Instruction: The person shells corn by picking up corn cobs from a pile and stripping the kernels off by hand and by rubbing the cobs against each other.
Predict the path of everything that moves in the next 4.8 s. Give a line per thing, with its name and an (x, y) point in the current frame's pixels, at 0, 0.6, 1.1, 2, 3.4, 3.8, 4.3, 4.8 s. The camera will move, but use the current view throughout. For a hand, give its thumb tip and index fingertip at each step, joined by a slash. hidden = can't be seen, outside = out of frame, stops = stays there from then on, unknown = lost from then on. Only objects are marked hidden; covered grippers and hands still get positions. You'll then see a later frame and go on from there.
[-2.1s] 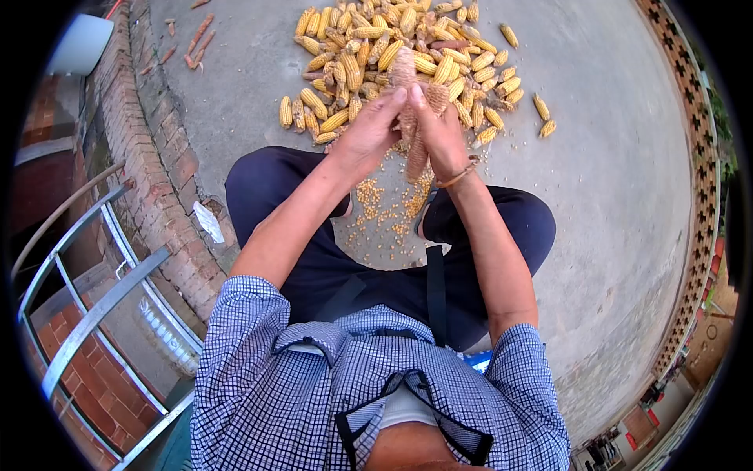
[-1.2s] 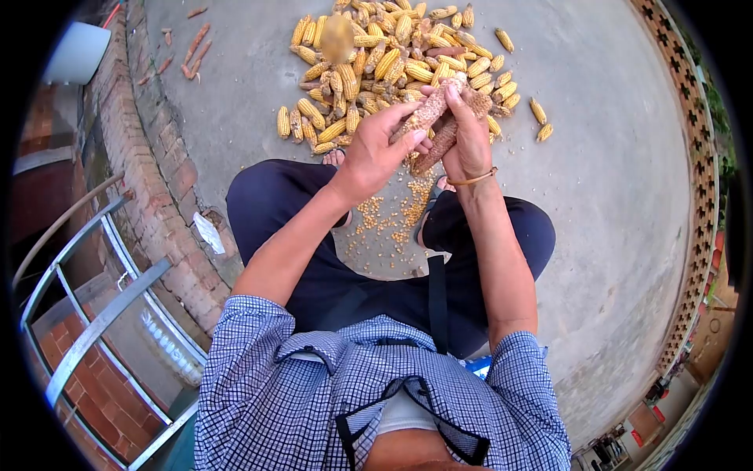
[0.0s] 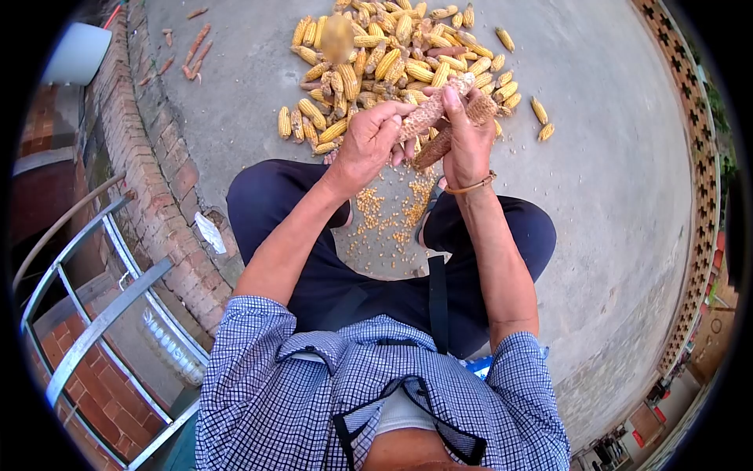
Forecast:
pale stripped corn cob: (433, 108) (433, 111) (425, 91) (425, 89) (425, 84) (444, 93) (439, 103) (442, 96)
left hand: (399, 118)/(418, 113) (402, 118)/(424, 115) (410, 125)/(429, 107) (418, 123)/(424, 111) (421, 127)/(407, 107) (418, 124)/(417, 117) (406, 126)/(423, 120) (416, 117)/(420, 102)
right hand: (450, 91)/(446, 80) (455, 92)/(453, 76) (441, 96)/(435, 76) (451, 92)/(435, 93) (430, 118)/(418, 106) (440, 102)/(439, 99) (436, 106)/(438, 104) (447, 103)/(437, 92)

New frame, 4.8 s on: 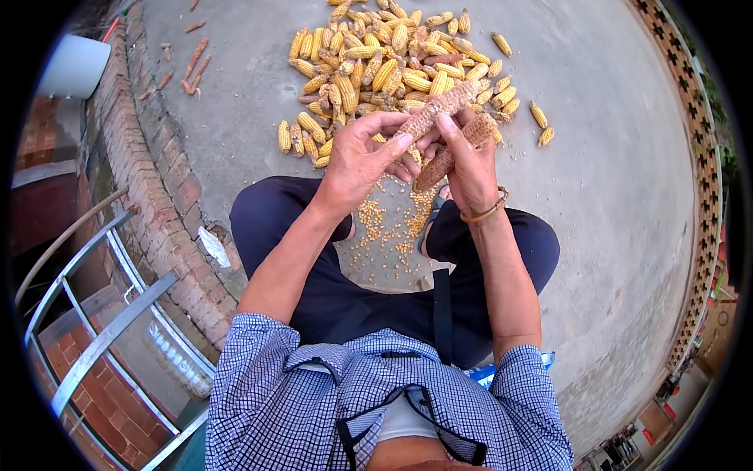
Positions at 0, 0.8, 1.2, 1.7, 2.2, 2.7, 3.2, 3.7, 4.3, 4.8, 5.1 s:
pale stripped corn cob: (435, 112) (251, 76) (213, 76) hidden hidden hidden hidden hidden hidden hidden hidden
brown stripped corn cob: (454, 152) (478, 149) (475, 149) (473, 144) (462, 138) (456, 134) (450, 140) (463, 136) (456, 146) (440, 158) (441, 156)
yellow ear of corn: (328, 146) (328, 146) (328, 146) (328, 146) (328, 146) (334, 138) (299, 71) (376, 51) (432, 141) (414, 172) (410, 172)
left hand: (410, 134)/(414, 118) (281, 174)/(274, 175) (201, 120)/(205, 118) (326, 163)/(322, 148) (334, 153)/(329, 141) (335, 151)/(332, 149) (284, 98)/(311, 87) (322, 84)/(363, 83) (418, 185)/(412, 145) (405, 203)/(404, 182) (402, 197)/(401, 171)
right hand: (440, 118)/(431, 107) (462, 112)/(464, 101) (461, 113)/(465, 102) (465, 108)/(467, 102) (455, 104)/(459, 98) (448, 102)/(452, 97) (432, 110)/(436, 100) (453, 97)/(447, 91) (450, 109)/(437, 95) (414, 133)/(414, 137) (417, 126)/(411, 136)

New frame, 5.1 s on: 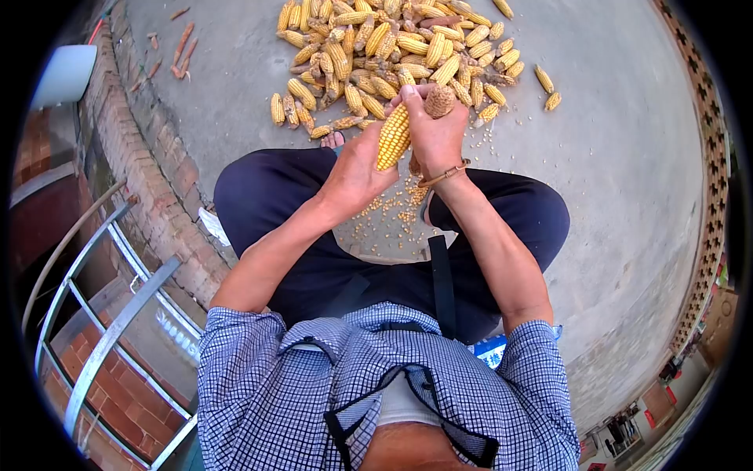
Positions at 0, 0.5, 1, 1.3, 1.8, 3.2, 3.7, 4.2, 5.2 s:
brown stripped corn cob: (434, 118) (428, 123) (427, 110) (416, 122) (437, 107) (438, 105) (426, 122) (435, 108) (425, 115)
yellow ear of corn: (394, 135) (394, 121) (391, 130) (382, 124) (397, 134) (400, 128) (399, 106) stops
left hand: (393, 164)/(391, 136) (396, 157)/(394, 129) (401, 161)/(396, 129) (389, 132)/(391, 137) (400, 126)/(408, 147) (401, 118)/(409, 136) (409, 120)/(395, 110) (380, 93)/(406, 123) (396, 108)/(380, 110)
right hand: (405, 87)/(400, 98) (409, 75)/(400, 80) (402, 82)/(400, 93) (400, 71)/(389, 81) (412, 76)/(410, 88) (415, 76)/(417, 83) (418, 68)/(407, 73) (422, 61)/(410, 65) (422, 58)/(407, 60)

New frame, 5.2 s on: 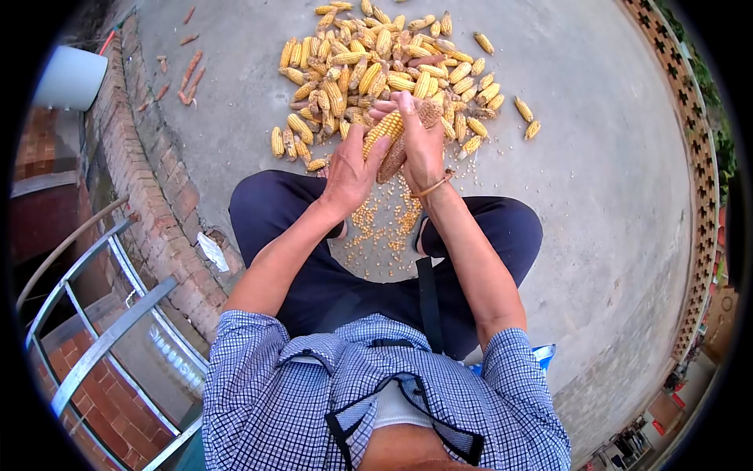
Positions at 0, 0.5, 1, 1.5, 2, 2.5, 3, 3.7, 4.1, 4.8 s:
brown stripped corn cob: (407, 141) (425, 133) (414, 139) (416, 136) (423, 131) (404, 141) (421, 126) (416, 126) (402, 145) (413, 146)
yellow ear of corn: (384, 133) (390, 147) (388, 135) (386, 136) (390, 145) (387, 137) (388, 147) (385, 146) (387, 136) (390, 134)
left hand: (383, 137)/(371, 139) (384, 137)/(397, 154) (394, 145)/(382, 139) (372, 125)/(387, 136) (381, 130)/(393, 128) (379, 126)/(384, 130) (380, 129)/(396, 154) (380, 127)/(395, 148) (377, 122)/(385, 132) (396, 135)/(385, 123)
right hand: (404, 94)/(393, 96) (410, 98)/(405, 104) (408, 95)/(398, 103) (414, 93)/(399, 95) (407, 101)/(401, 108) (391, 98)/(395, 92) (400, 102)/(403, 111) (395, 106)/(408, 103) (386, 106)/(396, 94) (409, 99)/(401, 100)

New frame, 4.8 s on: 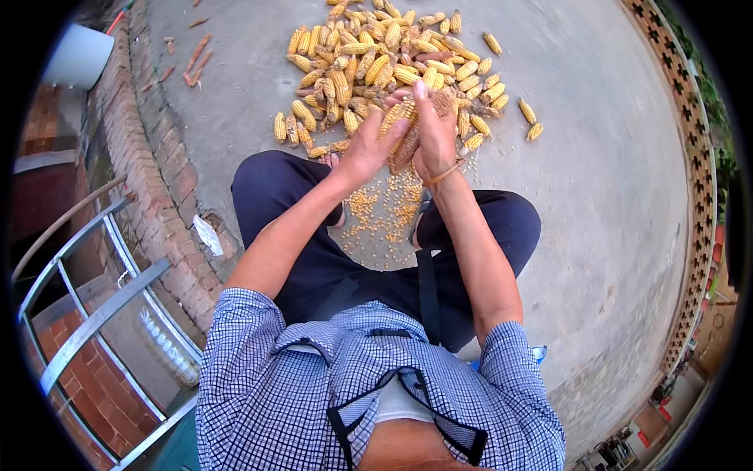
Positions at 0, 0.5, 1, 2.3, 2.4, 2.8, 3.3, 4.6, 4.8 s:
brown stripped corn cob: (420, 132) (429, 122) (440, 112) (428, 122) (420, 124) (424, 113) (405, 133) (413, 127) (416, 127)
left hand: (404, 120)/(393, 109) (393, 116)/(406, 125) (409, 132)/(400, 119) (393, 105)/(403, 100) (385, 102)/(398, 97) (395, 113)/(405, 112) (381, 99)/(398, 107) stops
right hand: (419, 86)/(411, 87) (431, 79)/(418, 89) (423, 81)/(417, 89) (423, 77)/(410, 81) (417, 79)/(402, 80) (405, 90)/(405, 100) (385, 93)/(398, 83) (407, 83)/(401, 99) (410, 81)/(400, 89)

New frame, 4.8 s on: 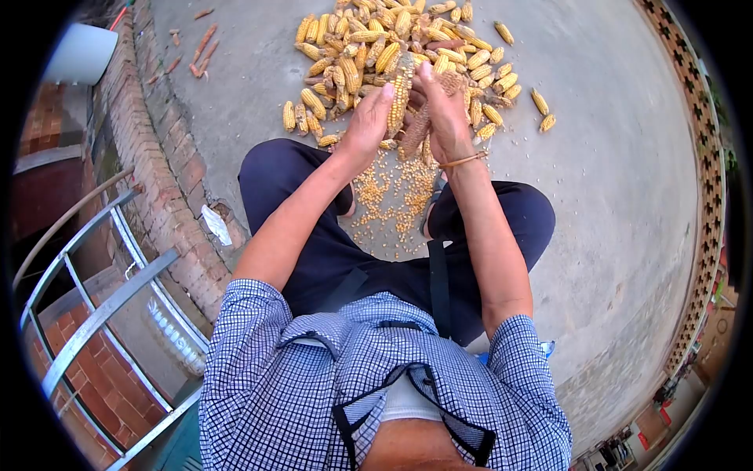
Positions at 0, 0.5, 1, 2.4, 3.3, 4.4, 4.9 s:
brown stripped corn cob: (428, 115) (437, 111) (424, 115) (443, 107) (430, 109) stops
yellow ear of corn: (399, 97) (411, 123) (402, 103) (416, 123) (404, 115) (400, 98) (404, 115)
left hand: (390, 89)/(409, 91) (414, 111)/(417, 107) (408, 105)/(398, 100) (420, 112)/(422, 101) (407, 100)/(418, 101) (391, 84)/(413, 84) (403, 95)/(422, 96)
right hand: (422, 68)/(412, 75) (416, 76)/(417, 90) (427, 64)/(411, 72) (428, 75)/(423, 86) (417, 76)/(411, 86) (416, 65)/(408, 72) (410, 75)/(416, 82)

